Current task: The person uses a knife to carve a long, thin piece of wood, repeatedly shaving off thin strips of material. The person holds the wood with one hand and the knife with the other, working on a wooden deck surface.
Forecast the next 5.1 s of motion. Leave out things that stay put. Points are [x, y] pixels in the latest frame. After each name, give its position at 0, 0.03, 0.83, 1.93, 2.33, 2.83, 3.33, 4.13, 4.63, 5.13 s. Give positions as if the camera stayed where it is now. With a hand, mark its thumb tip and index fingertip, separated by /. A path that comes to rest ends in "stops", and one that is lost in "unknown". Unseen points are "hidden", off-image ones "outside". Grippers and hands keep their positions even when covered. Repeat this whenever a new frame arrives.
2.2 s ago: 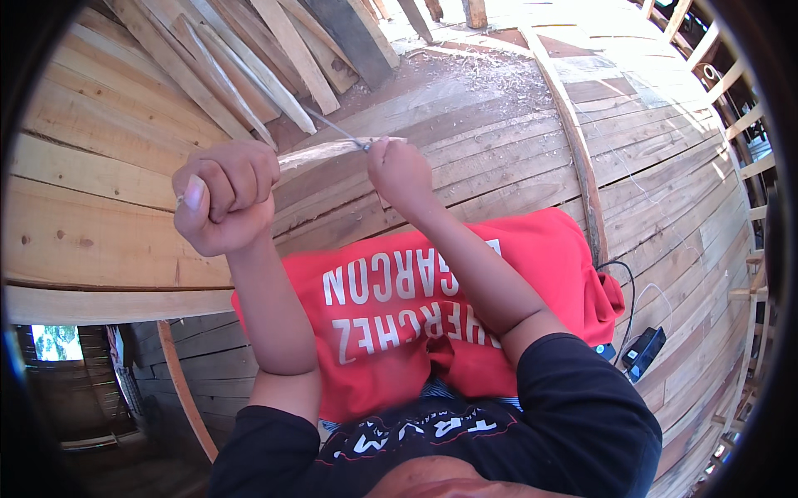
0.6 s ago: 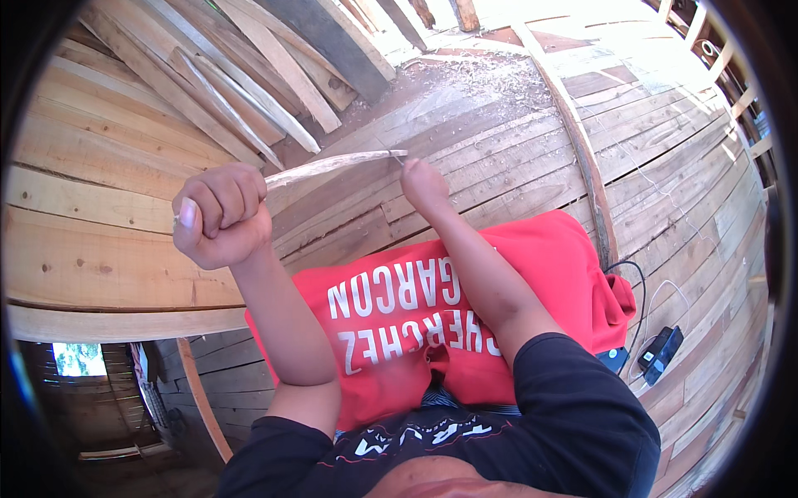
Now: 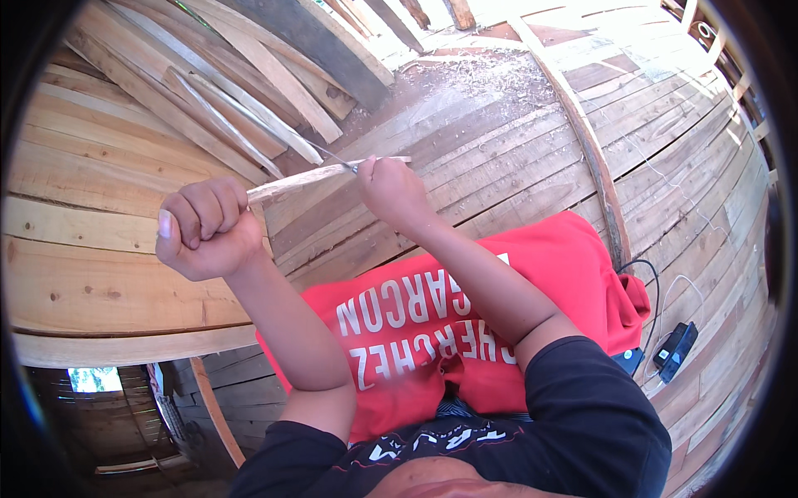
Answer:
long thin piece of wood: [299, 179] [299, 177] [322, 153] [299, 198] [287, 222] [269, 231] [287, 207] [296, 160] [331, 139] [354, 122]
thin-bladed knife: [348, 166] [355, 159] [394, 153] [363, 165] [358, 179] [337, 191] [352, 174] [378, 145] [388, 122] [435, 162]
left hand: [164, 217]/[191, 241] [163, 212]/[191, 237] [170, 170]/[199, 210] [154, 273]/[205, 275] [168, 327]/[216, 293] [153, 330]/[195, 282] [205, 213]/[239, 238] [249, 117]/[255, 159] [302, 54]/[306, 81] [329, 14]/[327, 44]
right hand: [379, 157]/[383, 180] [385, 157]/[388, 179] [402, 150]/[403, 172] [375, 163]/[380, 186] [364, 169]/[378, 194] [349, 192]/[368, 212] [357, 179]/[370, 197] [379, 155]/[386, 170] [397, 135]/[406, 157] [429, 146]/[440, 169]

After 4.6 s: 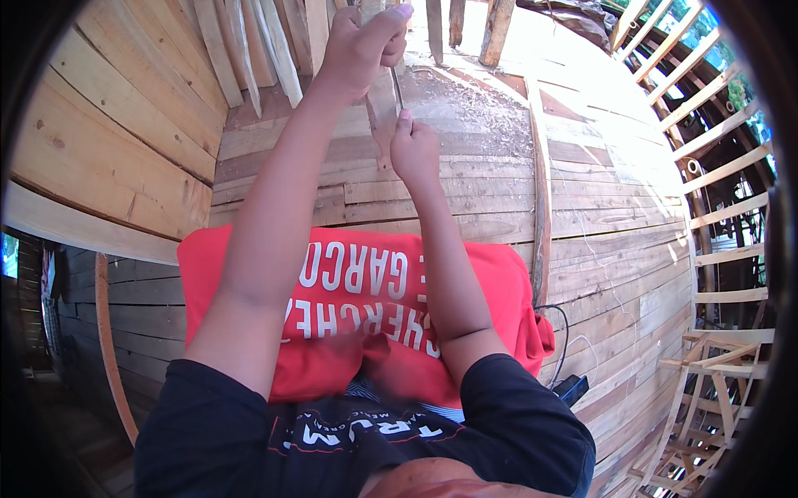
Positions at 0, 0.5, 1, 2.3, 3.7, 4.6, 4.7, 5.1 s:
long thin piece of wood: [379, 87] [407, 85] [396, 83] [400, 85] [395, 64] [328, 84] [321, 88] [276, 139]
thin-bladed knife: [400, 102] [413, 156] [416, 101] [434, 95] [404, 112] [369, 124] [370, 123] [386, 151]
left hand: [409, 9]/[391, 30] outside/[432, 16] outside/[425, 16] outside/[430, 14] outside/[382, 15] [309, 15]/[289, 50] [293, 27]/[277, 63] [230, 109]/[229, 138]
right hand: [403, 117]/[397, 139] [416, 141]/[413, 164] [418, 111]/[410, 139] [428, 113]/[416, 140] [412, 117]/[400, 134] [376, 137]/[372, 147] [374, 140]/[371, 153] [391, 161]/[387, 180]

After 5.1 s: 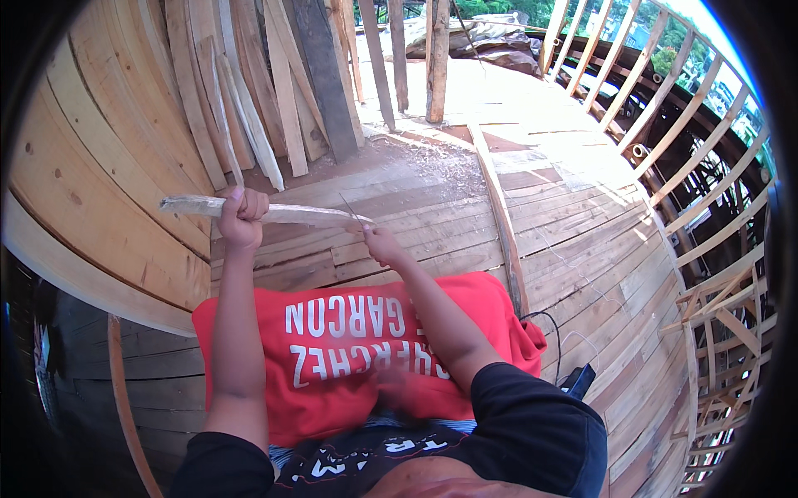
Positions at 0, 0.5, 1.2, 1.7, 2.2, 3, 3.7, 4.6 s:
long thin piece of wood: [274, 213] [245, 224] [323, 231] [274, 226] [252, 217] [269, 216] stops
thin-bladed knife: [357, 218] [383, 234] [399, 222] [348, 224] [355, 232] [341, 226] [344, 226] [350, 226]
left hand: [235, 189]/[234, 215] [215, 194]/[221, 218] [312, 244]/[306, 226] [221, 216]/[230, 246] [240, 189]/[254, 217] [245, 194]/[264, 217] [240, 196]/[256, 223] [222, 202]/[237, 227]
right hand: [363, 225]/[362, 243] [378, 231]/[384, 248] [395, 207]/[393, 208] [351, 231]/[355, 247] [362, 227]/[366, 249] [356, 221]/[358, 242] stops

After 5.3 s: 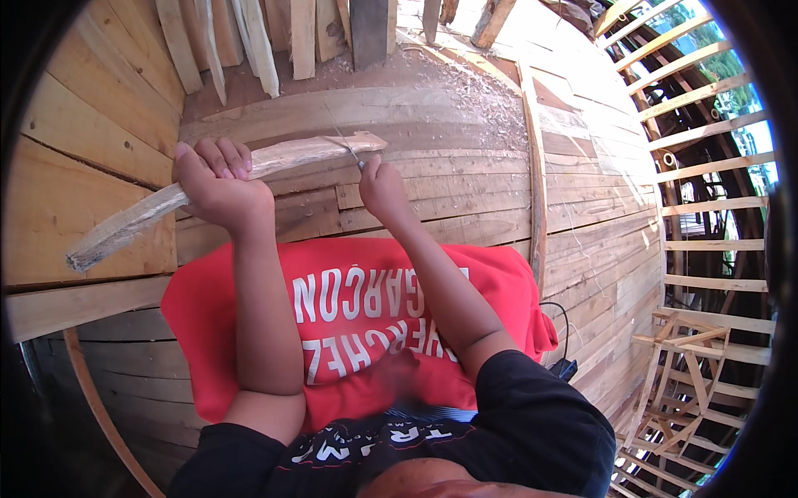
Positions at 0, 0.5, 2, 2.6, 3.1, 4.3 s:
long thin piece of wood: [256, 163] [264, 162] [267, 163] [266, 162] [269, 159] [319, 195]
thin-bladed knife: [357, 158] [355, 151] [349, 155] [367, 153] stops
left hand: [186, 144]/[206, 181] [184, 147]/[201, 182] [186, 148]/[203, 183] [186, 146]/[204, 182] [195, 130]/[209, 173] [254, 151]/[277, 197]
right hand: [366, 158]/[367, 181] [360, 164]/[363, 180] [364, 161]/[369, 181] [376, 162]/[380, 184] [380, 162]/[386, 185] [377, 156]/[377, 179]

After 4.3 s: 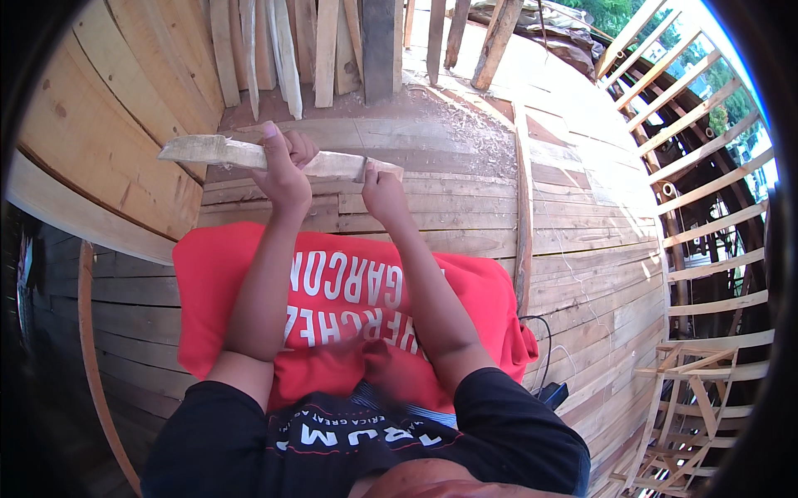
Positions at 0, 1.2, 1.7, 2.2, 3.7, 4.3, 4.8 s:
long thin piece of wood: [309, 163] [302, 165] [307, 167] [294, 161] [324, 176] [329, 168] [317, 163]
thin-bladed knife: [365, 167] [377, 167] [407, 179] [393, 166] [372, 168] [371, 165] [351, 167]
left hand: [272, 125]/[282, 162] [287, 131]/[295, 165] [303, 138]/[310, 174] [310, 138]/[313, 167] [285, 150]/[286, 187] [278, 139]/[274, 179] [268, 134]/[264, 173]
right hand: [369, 164]/[370, 187] [387, 159]/[393, 175] [409, 176]/[418, 179] [402, 172]/[414, 181] [390, 171]/[385, 191] [388, 165]/[385, 186] [382, 167]/[381, 190]

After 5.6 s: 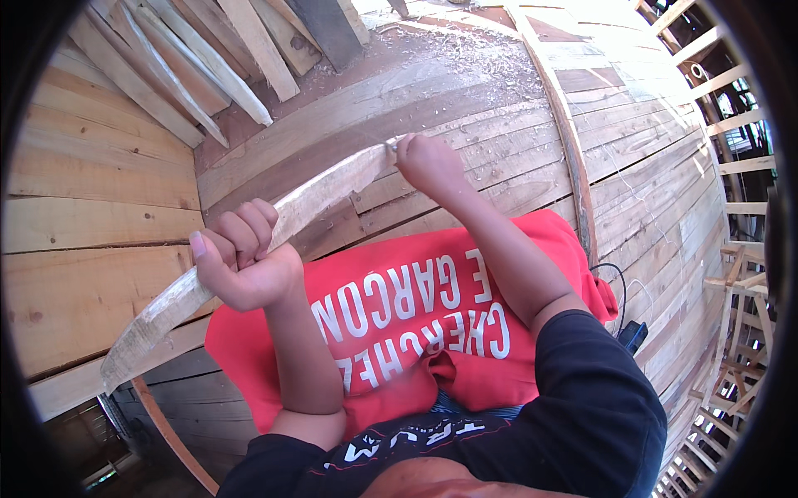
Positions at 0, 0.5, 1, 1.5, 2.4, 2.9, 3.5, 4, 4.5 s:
long thin piece of wood: [284, 219] [297, 215] [300, 221] [289, 208] [336, 189] [335, 169] [301, 144] [297, 160] [306, 174]
thin-bladed knife: [391, 147] [419, 137] [383, 151] [420, 136] [434, 124] [436, 125] [437, 122] [433, 123] [429, 125]
left hand: [196, 232]/[229, 266] [201, 236]/[236, 272] [205, 252]/[238, 276] [194, 224]/[222, 251] [370, 265]/[339, 224] [347, 246]/[305, 219] [199, 247]/[198, 225] [208, 265]/[210, 229] [191, 291]/[191, 262]
right hand: [404, 143]/[417, 160] [419, 136]/[427, 155] [408, 137]/[414, 160] [426, 128]/[429, 140] [427, 137]/[414, 164] [412, 151]/[414, 138] [410, 149]/[415, 138] [408, 149]/[411, 139] [406, 149]/[407, 140]

